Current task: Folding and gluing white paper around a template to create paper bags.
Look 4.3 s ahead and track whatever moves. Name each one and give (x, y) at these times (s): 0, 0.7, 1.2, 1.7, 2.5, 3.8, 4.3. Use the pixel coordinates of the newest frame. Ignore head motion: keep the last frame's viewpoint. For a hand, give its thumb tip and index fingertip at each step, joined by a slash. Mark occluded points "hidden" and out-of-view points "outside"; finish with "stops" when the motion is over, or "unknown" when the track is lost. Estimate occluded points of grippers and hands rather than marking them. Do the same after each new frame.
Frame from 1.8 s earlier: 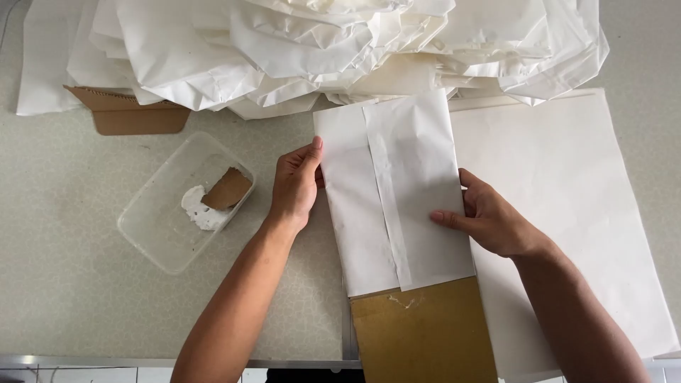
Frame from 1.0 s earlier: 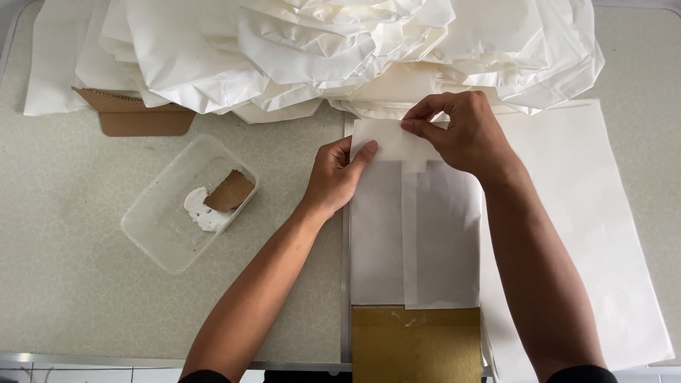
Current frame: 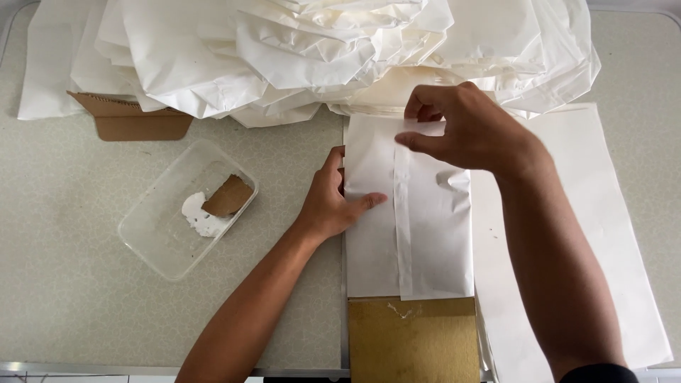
gold cardboard template: (413, 337) (409, 340) (408, 341) (407, 339) (408, 317) (406, 330) (406, 330)
left hand: (386, 193)/(363, 154) (348, 167)/(361, 143) (347, 173)/(347, 142) (351, 170)/(346, 139) (364, 181)/(335, 138) (374, 191)/(349, 137) (368, 186)/(342, 138)
right hand: (409, 140)/(410, 126) (388, 171)/(390, 152) (392, 148)/(385, 125) (428, 106)/(421, 126) (410, 129)/(418, 121) (406, 172)/(407, 157) (408, 187)/(398, 172)

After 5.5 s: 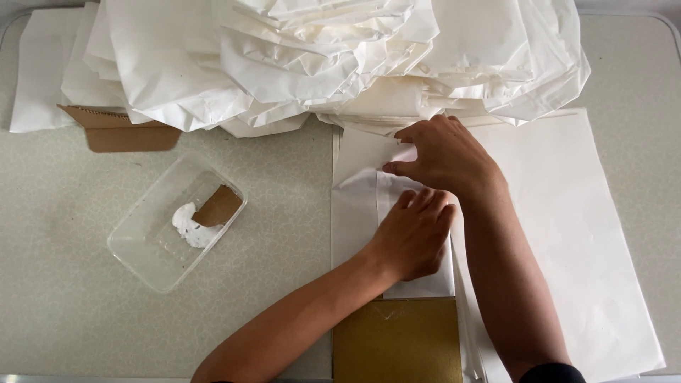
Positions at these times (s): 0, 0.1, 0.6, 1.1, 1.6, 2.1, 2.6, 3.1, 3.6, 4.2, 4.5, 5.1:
white paper bag: (378, 207) (377, 209) (395, 214) (399, 217) (381, 226) (379, 231) (381, 233) stops
left hand: (432, 237)/(444, 217) (439, 239)/(451, 218) (393, 235)/(359, 199) (406, 245)/(392, 219) (396, 249)/(358, 191) (391, 252)/(354, 209) (392, 254)/(360, 211) (381, 257)/(371, 242) (377, 244)/(373, 217) (370, 215)/(372, 189) (370, 209)/(376, 173) (362, 184)/(379, 145)
right hand: (395, 167)/(402, 147) (394, 167)/(400, 146) (403, 174)/(394, 142) (397, 193)/(390, 166) (392, 219)/(384, 204) (383, 170)/(392, 186) (404, 196)/(404, 198) (401, 233)/(404, 234) (395, 240)/(400, 229) (393, 243)/(401, 215) stops

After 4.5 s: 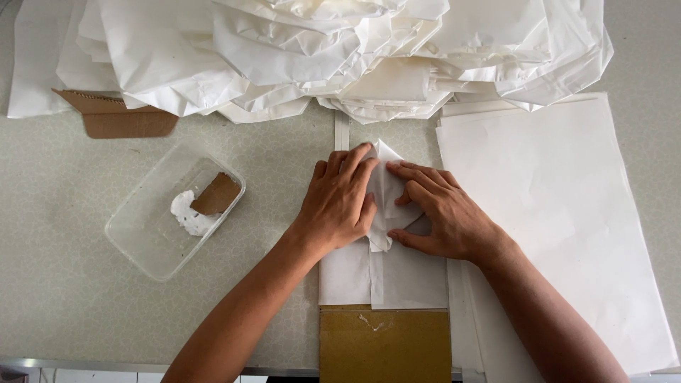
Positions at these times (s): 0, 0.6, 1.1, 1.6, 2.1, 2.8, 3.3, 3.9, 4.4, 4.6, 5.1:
white paper bag: (384, 226) (383, 227) (382, 224) (382, 224) (382, 224) (380, 221) (381, 223) (381, 231) (383, 245) (387, 263) (391, 262)
clear plastic glue container: (176, 211) (176, 211) (176, 211) (176, 211) (176, 211) (176, 211) (176, 211) (176, 211) (176, 211) (176, 211) (201, 183)
small brown cardboard glue spreader: (215, 195) (215, 195) (215, 195) (215, 195) (215, 195) (215, 195) (215, 195) (215, 195) (215, 195) (215, 195) (241, 185)
left hand: (368, 198)/(375, 161) (361, 172)/(379, 131) (375, 243)/(382, 190) (373, 229)/(380, 185) (365, 216)/(387, 156) (353, 208)/(346, 217) (365, 225)/(358, 234) (376, 202)/(385, 172) (393, 201)/(386, 148) (393, 194)/(387, 147) (401, 194)/(397, 156)
right hand: (390, 236)/(403, 207) (390, 235)/(402, 205) (388, 236)/(399, 208) (381, 244)/(389, 196) (380, 244)/(381, 173) (409, 217)/(399, 216) (399, 230)/(395, 230) (383, 244)/(396, 243) (373, 223)/(399, 227) (272, 217)/(302, 218) (263, 199)/(269, 196)

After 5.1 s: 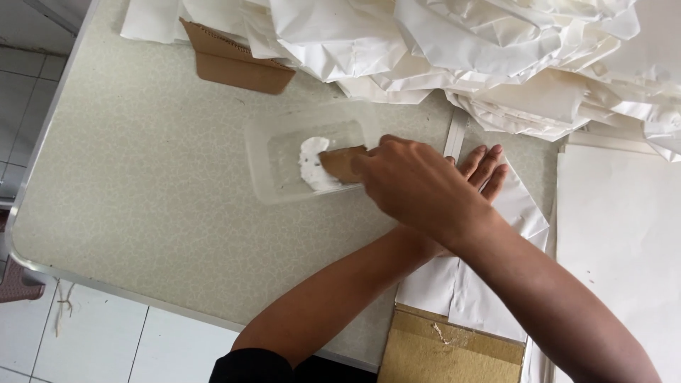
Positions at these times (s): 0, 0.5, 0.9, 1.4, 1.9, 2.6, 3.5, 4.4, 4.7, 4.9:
white paper bag: (468, 279) (470, 276) (471, 271) (475, 250) (472, 251) (468, 253) (469, 258) (472, 265) (476, 251) (480, 250)
clear plastic glue container: (314, 152) (366, 168) (370, 173) (370, 166) stops
small brown cardboard glue spreader: (343, 164) (390, 170) (382, 161) (497, 185) (482, 236) (472, 264) (473, 246) (396, 152) stops
left hand: (493, 212)/(508, 173) (474, 226)/(474, 205) (488, 212)/(478, 207) (476, 209)/(496, 184) (473, 216)/(479, 200) (474, 220)/(482, 204) (471, 220)/(480, 204) (476, 212)/(473, 199) (476, 222)/(481, 205) (476, 215)/(474, 208)
right hand: (373, 184)/(376, 183) (418, 181)/(425, 168) (392, 155)/(384, 156) (490, 202)/(502, 171) (496, 251)/(491, 249) (482, 276)/(486, 284) (487, 264)/(479, 261) (427, 166)/(408, 156) (523, 183)/(506, 171) (531, 206)/(529, 188)

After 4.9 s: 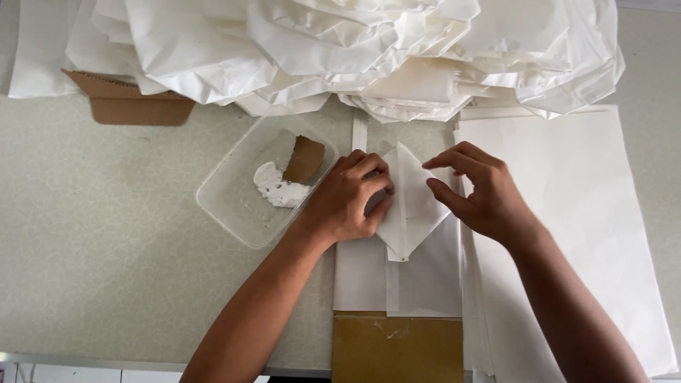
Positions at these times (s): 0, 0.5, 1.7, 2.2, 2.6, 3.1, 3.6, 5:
white paper bag: (400, 234) (399, 239) (401, 251) (402, 253) (401, 240) stops
left hand: (390, 202)/(387, 195) (381, 201)/(382, 166) (388, 195)/(392, 197) (385, 213)/(388, 213) (373, 229)/(391, 203) (370, 219)/(388, 208) (387, 213)/(378, 214) (388, 203)/(392, 200)
right hand: (431, 184)/(426, 167) (424, 190)/(420, 159) (418, 197)/(413, 194) (423, 210)/(415, 205) (419, 243)/(411, 195) (429, 228)/(416, 212) (421, 213)/(428, 218) (417, 205)/(411, 201)

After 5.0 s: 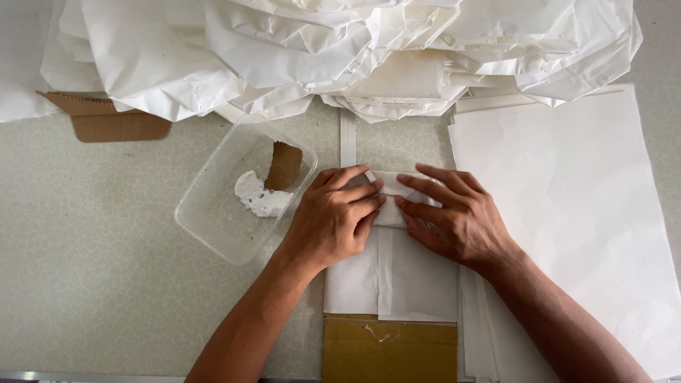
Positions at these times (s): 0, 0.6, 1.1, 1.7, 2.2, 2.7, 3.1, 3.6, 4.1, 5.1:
white paper bag: (390, 245) (392, 246) (394, 245) (394, 246) (394, 248) (398, 257) (403, 260) (398, 258) (401, 255) (333, 175)
gold cardboard template: (389, 350) (389, 350) (389, 350) (389, 350) (389, 350) (389, 350) (389, 350) (389, 350) (396, 358) (425, 283)
left hand: (378, 209)/(382, 206) (373, 229)/(377, 207) (365, 182)/(386, 176) (374, 203)/(384, 171) (394, 192)/(386, 162) (399, 179)/(381, 187) (408, 180)/(393, 191) (393, 175)/(386, 192) (395, 179)/(382, 196) (252, 92)/(247, 127)
right hand: (409, 211)/(403, 206) (404, 244)/(401, 211) (426, 184)/(412, 177) (414, 191)/(415, 176) (410, 199)/(413, 178) (416, 187)/(415, 178) (421, 180)/(429, 201) (414, 169)/(423, 194) (421, 171)/(425, 186) (458, 264)/(480, 203)

